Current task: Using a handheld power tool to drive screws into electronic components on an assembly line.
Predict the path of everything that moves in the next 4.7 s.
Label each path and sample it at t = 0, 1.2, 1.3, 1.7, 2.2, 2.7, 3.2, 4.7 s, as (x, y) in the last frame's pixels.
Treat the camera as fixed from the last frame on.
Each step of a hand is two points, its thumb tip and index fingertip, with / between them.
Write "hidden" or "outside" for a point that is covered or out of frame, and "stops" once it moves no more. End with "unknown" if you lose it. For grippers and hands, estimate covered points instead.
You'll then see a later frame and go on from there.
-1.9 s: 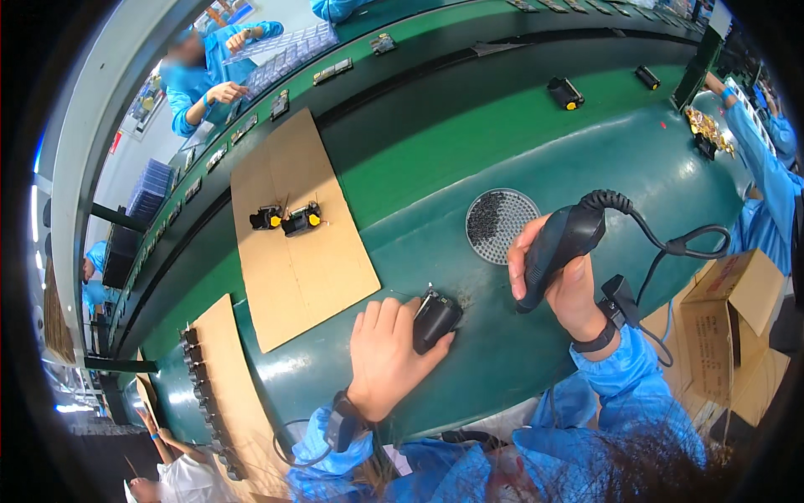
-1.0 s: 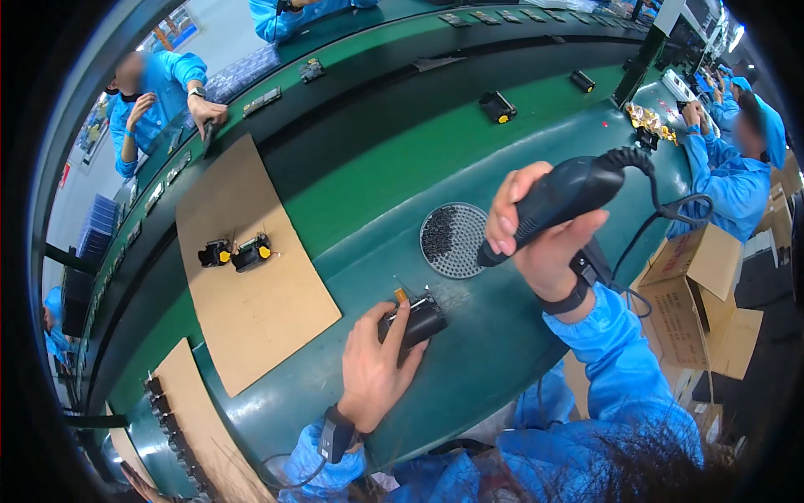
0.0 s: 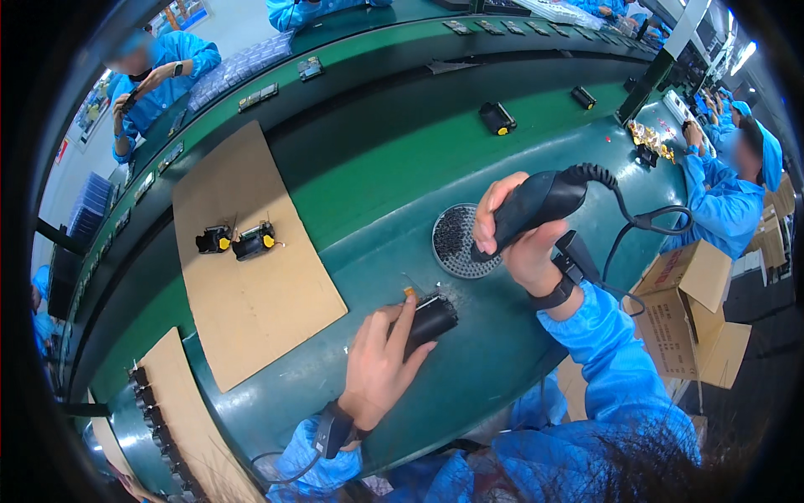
black corded electric screwdriver: (534, 207) (498, 264) (501, 263) (496, 265) (494, 262) (549, 208) (533, 208) (472, 285)
right hand: (578, 237)/(493, 201) (571, 304)/(459, 262) (573, 304)/(460, 262) (565, 306)/(455, 263) (556, 303)/(448, 274) (615, 226)/(519, 199) (590, 222)/(501, 203) (523, 331)/(416, 279)

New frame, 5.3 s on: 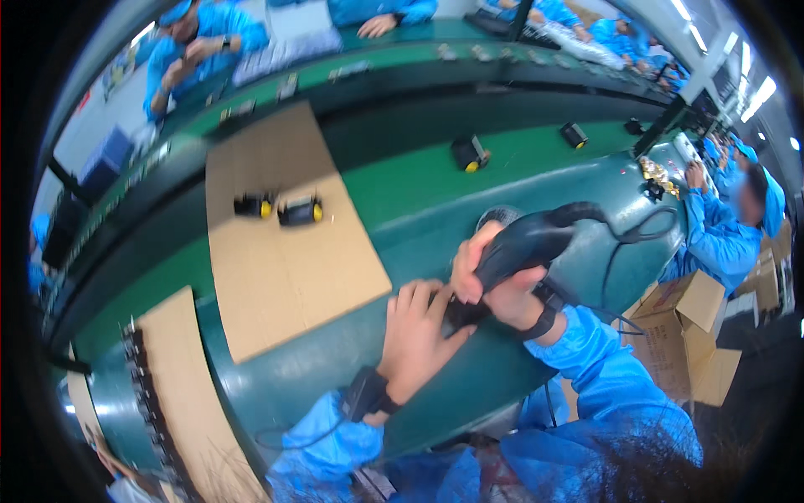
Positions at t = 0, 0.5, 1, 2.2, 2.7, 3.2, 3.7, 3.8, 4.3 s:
black corded electric screwdriver: (518, 250) (521, 242) (558, 257) (574, 255) (583, 263) (578, 262) (577, 260) (581, 260) (583, 265)
black printer module with yellow gear: (462, 313) (454, 317) (465, 314) (572, 440) hidden outside outside outside outside
left hand: (464, 335)/(452, 302) (459, 331)/(438, 294) (461, 310)/(439, 269) (536, 454)/(519, 392) unknown
right hand: (540, 290)/(465, 266) (547, 262)/(467, 248) (579, 264)/(523, 262) (599, 242)/(561, 241) (621, 254)/(573, 243) (618, 251)/(567, 240) (614, 251)/(567, 241) (614, 255)/(569, 243) (623, 255)/(570, 241)

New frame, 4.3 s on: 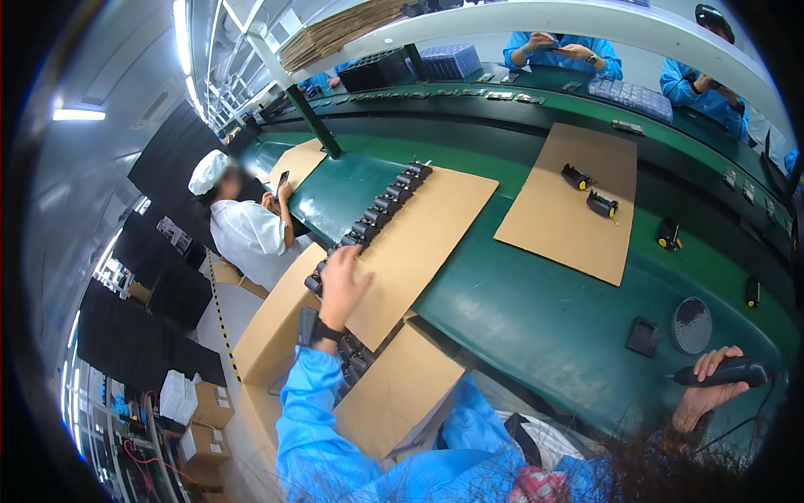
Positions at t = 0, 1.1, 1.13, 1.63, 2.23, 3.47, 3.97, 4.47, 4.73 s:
black corded electric screwdriver: (724, 373) (743, 375) (743, 375) (745, 366) (745, 364) (744, 322) (731, 323) (721, 316) (718, 315)
black printer module with yellow gear: (668, 235) (668, 235) (668, 235) (631, 309) (619, 349) (630, 360) (637, 363) stops
left hand: (371, 277)/(358, 249) (636, 222)/(664, 223) (636, 221)/(665, 225) (645, 325)/(661, 284) (629, 355)/(651, 318) (629, 355)/(652, 327) (632, 354)/(654, 326) unknown
right hand: (746, 388)/(729, 351) (752, 399)/(731, 363) (752, 397)/(730, 362) (754, 385)/(730, 354) (753, 382)/(730, 352) (750, 342)/(728, 313) (742, 360)/(712, 310) (731, 346)/(699, 304) (726, 341)/(694, 307)

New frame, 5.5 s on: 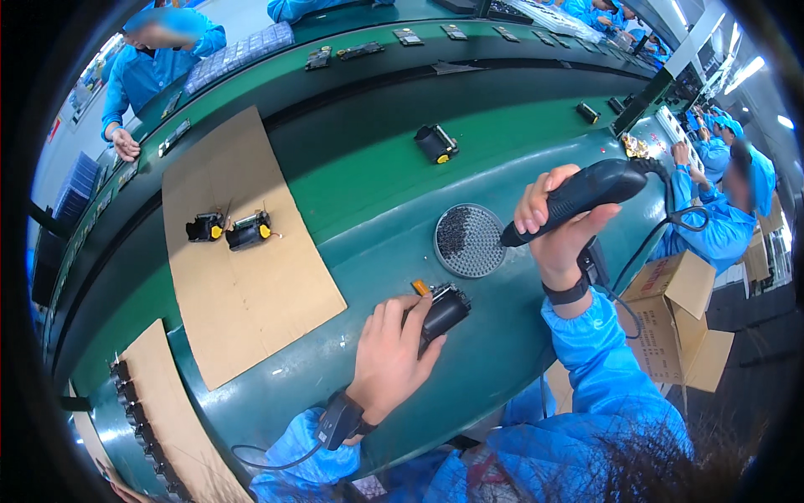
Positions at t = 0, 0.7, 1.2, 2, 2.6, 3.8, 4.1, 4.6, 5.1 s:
black corded electric screwdriver: (580, 196) (562, 198) (562, 232) (495, 282) (487, 274) (574, 245) (583, 232) (573, 241) (552, 234)
black printer module with yellow gear: (442, 313) (444, 313) (433, 319) (422, 327) (423, 334) (353, 383) (129, 367) (126, 363) hidden
left hand: (437, 339)/(429, 300) (437, 340)/(428, 300) (438, 341)/(421, 293) (440, 339)/(424, 301) (439, 341)/(423, 303) (352, 376)/(327, 326) (149, 361)/(121, 351) (140, 356)/(120, 352) (260, 256)/(255, 225)
right hand: (628, 215)/(548, 185) (597, 216)/(526, 193) (630, 254)/(525, 226) (545, 327)/(436, 281) (531, 311)/(430, 287) (615, 246)/(549, 242) (617, 241)/(550, 240) (621, 245)/(548, 243) (584, 248)/(508, 248)

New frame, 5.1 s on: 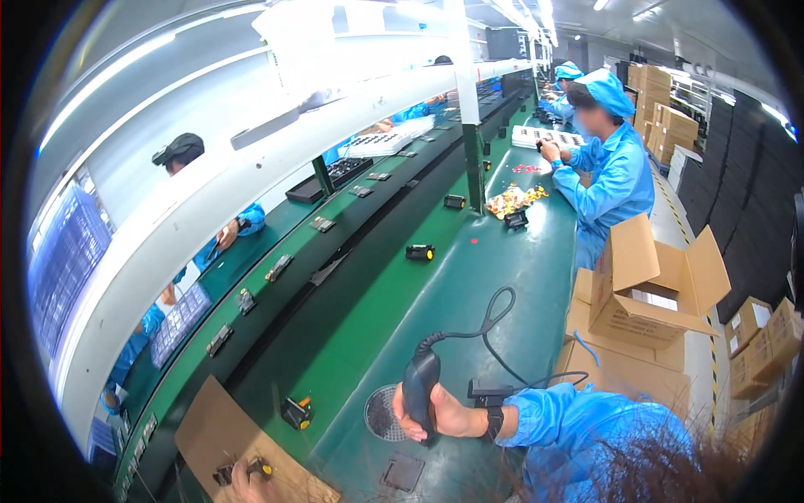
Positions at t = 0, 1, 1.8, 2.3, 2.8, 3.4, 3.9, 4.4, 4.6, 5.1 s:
black corded electric screwdriver: (420, 390) (423, 379) (421, 371) (446, 358) (444, 365) (427, 350) (422, 347) (424, 359) stops
black printer module with yellow gear: (258, 469) (401, 471) (405, 464) (384, 474) (399, 474) (389, 474) stops
black printer module with yellow gear: (297, 412) (297, 412) (297, 412) (297, 412) (297, 412) (272, 436) (238, 461) stops
left hand: (268, 484)/(252, 466) (405, 470)/(393, 451) (416, 465)/(400, 443) (404, 482)/(366, 459) (418, 483)/(390, 459) (296, 452)/(265, 420) (257, 470)/(228, 452) (417, 491)/(385, 467) stops
right hand: (444, 386)/(400, 415) (448, 375)/(401, 405) (441, 354)/(399, 387) (479, 342)/(420, 378) (483, 343)/(422, 382) (461, 331)/(404, 358) (449, 338)/(397, 356) (453, 354)/(402, 373) (452, 356)/(405, 377) (460, 354)/(404, 373)

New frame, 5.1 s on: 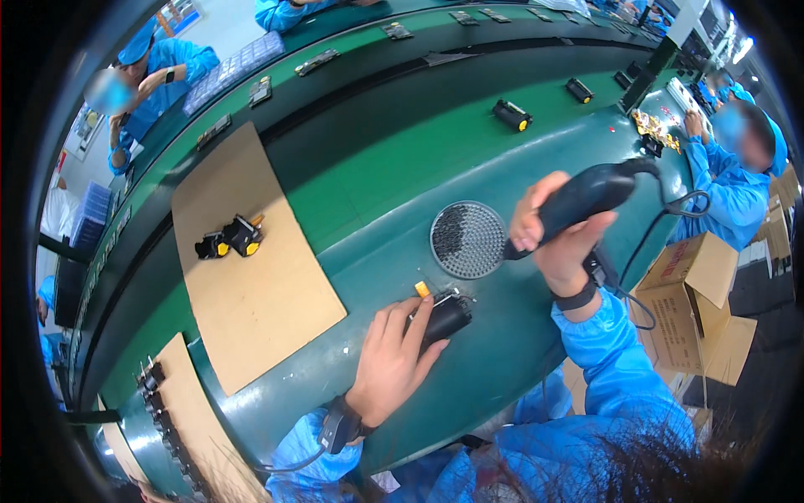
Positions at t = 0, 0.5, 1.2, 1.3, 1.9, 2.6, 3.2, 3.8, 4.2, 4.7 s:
black corded electric screwdriver: (575, 205) (544, 257) (520, 265) (518, 265) (509, 268) (576, 211) (570, 210) (517, 284) (490, 290) (484, 295)
black printer module with yellow gear: (445, 318) (436, 321) (436, 321) (437, 321) (436, 323) (438, 323) (440, 322) (429, 327) (425, 329) (424, 330)
right hand: (629, 224)/(537, 202) (619, 292)/(488, 262) (589, 304)/(465, 271) (588, 304)/(465, 270) (560, 311)/(452, 283) (625, 233)/(541, 204) (617, 229)/(535, 205) (595, 327)/(459, 288) (561, 336)/(435, 291) (553, 341)/(428, 296)

